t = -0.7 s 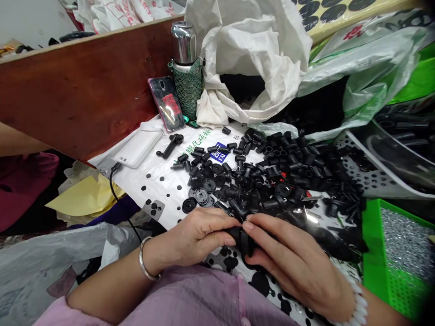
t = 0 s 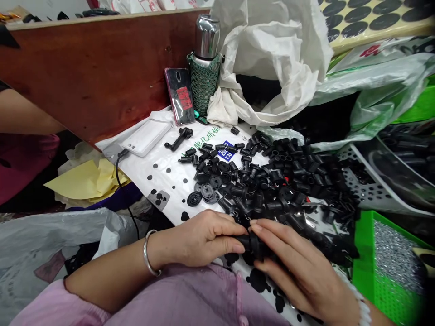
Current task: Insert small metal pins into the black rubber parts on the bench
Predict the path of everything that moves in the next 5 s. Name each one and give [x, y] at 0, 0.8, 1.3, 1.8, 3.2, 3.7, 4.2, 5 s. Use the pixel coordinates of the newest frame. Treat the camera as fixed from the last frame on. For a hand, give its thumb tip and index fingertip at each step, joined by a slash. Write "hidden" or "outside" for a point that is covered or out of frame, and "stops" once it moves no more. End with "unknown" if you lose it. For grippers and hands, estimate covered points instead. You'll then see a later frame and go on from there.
black rubber wheel assembly: [252, 246] [255, 229] [252, 233] [273, 234] hidden hidden hidden hidden
black rubber disc part: hidden hidden hidden hidden hidden [203, 178] [219, 181] [254, 222]
left hand: [248, 246]/[241, 254] [249, 230]/[254, 226] [248, 233]/[251, 239] [261, 234]/[271, 231] [197, 175]/[197, 164] [209, 182]/[203, 173] [216, 190]/[222, 174] [246, 230]/[259, 210]
right hand: [265, 258]/[254, 230] [261, 246]/[260, 210] [256, 249]/[254, 210] [274, 246]/[271, 221] unknown

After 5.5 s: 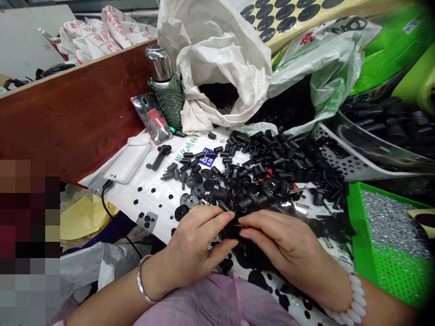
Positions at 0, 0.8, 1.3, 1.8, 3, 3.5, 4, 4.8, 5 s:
black rubber disc part: [232, 231] [239, 234] [240, 238] [241, 242] hidden hidden [267, 230] [237, 246] [237, 238]
thin metal pin: hidden [247, 235] [248, 237] hidden hidden hidden [277, 229] hidden hidden
short black rubber sleeve: hidden hidden hidden hidden hidden [171, 173] [173, 175] [226, 239] [227, 230]
left hand: [232, 240]/[236, 215] [235, 248]/[242, 214] [226, 236]/[236, 235] [223, 234]/[238, 232] [199, 205]/[206, 194] [177, 174]/[175, 170] [181, 176]/[179, 171] [233, 248]/[248, 236] [230, 239]/[239, 227]
right hand: [247, 229]/[239, 228] [255, 235]/[250, 240] [244, 252]/[241, 230] [248, 256]/[238, 227] unknown

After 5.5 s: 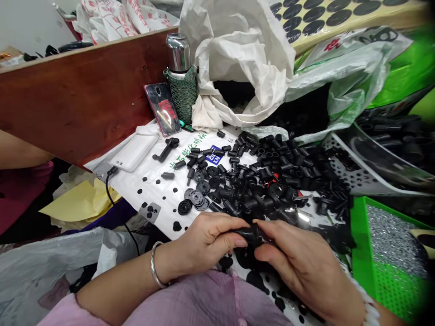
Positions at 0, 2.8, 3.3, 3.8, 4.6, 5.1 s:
black rubber disc part: hidden [202, 188] [201, 188] [208, 187] [237, 220] [242, 225]
thin metal pin: hidden hidden hidden [307, 229] [254, 227] [260, 234]
left hand: [246, 239]/[256, 232] [193, 154]/[190, 153] [206, 193]/[206, 180] [213, 195]/[213, 177] [243, 227]/[243, 210] [255, 237]/[252, 219]

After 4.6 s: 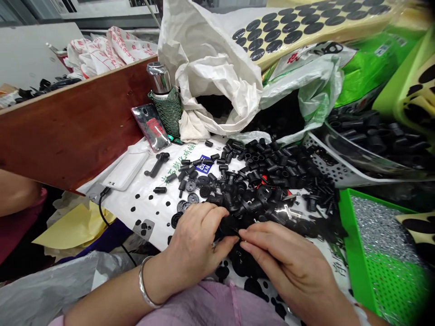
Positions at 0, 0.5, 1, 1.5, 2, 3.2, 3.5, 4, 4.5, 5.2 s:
black rubber disc part: [228, 227] [233, 232] [236, 242] [239, 245] [238, 244] [260, 236] [266, 236] [249, 237] [239, 238] [237, 240]
thin metal pin: [237, 233] [242, 239] [248, 245] [250, 245] [248, 244] hidden hidden [261, 238] [250, 241] hidden
short black rubber sleeve: [160, 190] [160, 190] [160, 190] [160, 190] [160, 190] [160, 190] [160, 190] [190, 201] [223, 226] [228, 238]
left hand: [230, 234]/[228, 217] [242, 242]/[237, 225] [238, 248]/[247, 231] [248, 267]/[242, 235] [233, 244]/[243, 242] [179, 200]/[182, 192] [159, 193]/[159, 184] [192, 206]/[191, 196] [222, 229]/[228, 222] [228, 240]/[238, 228]
right hand: [251, 243]/[240, 237] [245, 235]/[241, 236] [256, 248]/[246, 250] [254, 246]/[248, 255] [254, 250]/[248, 244] [273, 243]/[270, 232] [276, 240]/[273, 230] [264, 245]/[259, 236] [255, 245]/[248, 237] [249, 251]/[238, 228]

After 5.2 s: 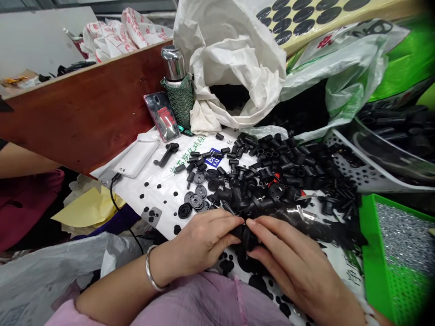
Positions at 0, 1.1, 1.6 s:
left hand: [238, 235]/[249, 224] [238, 240]/[242, 240] [240, 236]/[249, 230]

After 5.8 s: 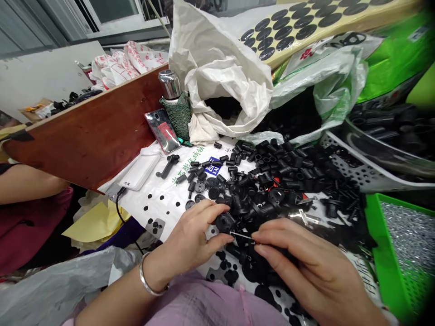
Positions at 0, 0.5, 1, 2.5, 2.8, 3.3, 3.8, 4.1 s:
black rubber disc part: [224, 222] [233, 227] [235, 230] [238, 244] [241, 236] [257, 233] [246, 232] [235, 240]
thin metal pin: [241, 236] [241, 233] [244, 229] [246, 244] [249, 233] [252, 233] [255, 232] hidden
short black rubber sleeve: [181, 178] [181, 178] [181, 178] [181, 178] [181, 178] [176, 175] [227, 217] hidden
left hand: [231, 236]/[231, 209] [236, 237]/[234, 213] [244, 241]/[243, 215] [231, 238]/[247, 243] [219, 224]/[228, 212] [180, 181]/[178, 174] [221, 224]/[224, 213] [225, 234]/[238, 225]
right hand: [266, 245]/[255, 241] [254, 244]/[244, 242] [247, 230]/[242, 231] [252, 248]/[242, 242] [255, 240]/[250, 235] [269, 239]/[266, 230] [264, 239]/[256, 231] [254, 250]/[241, 241]

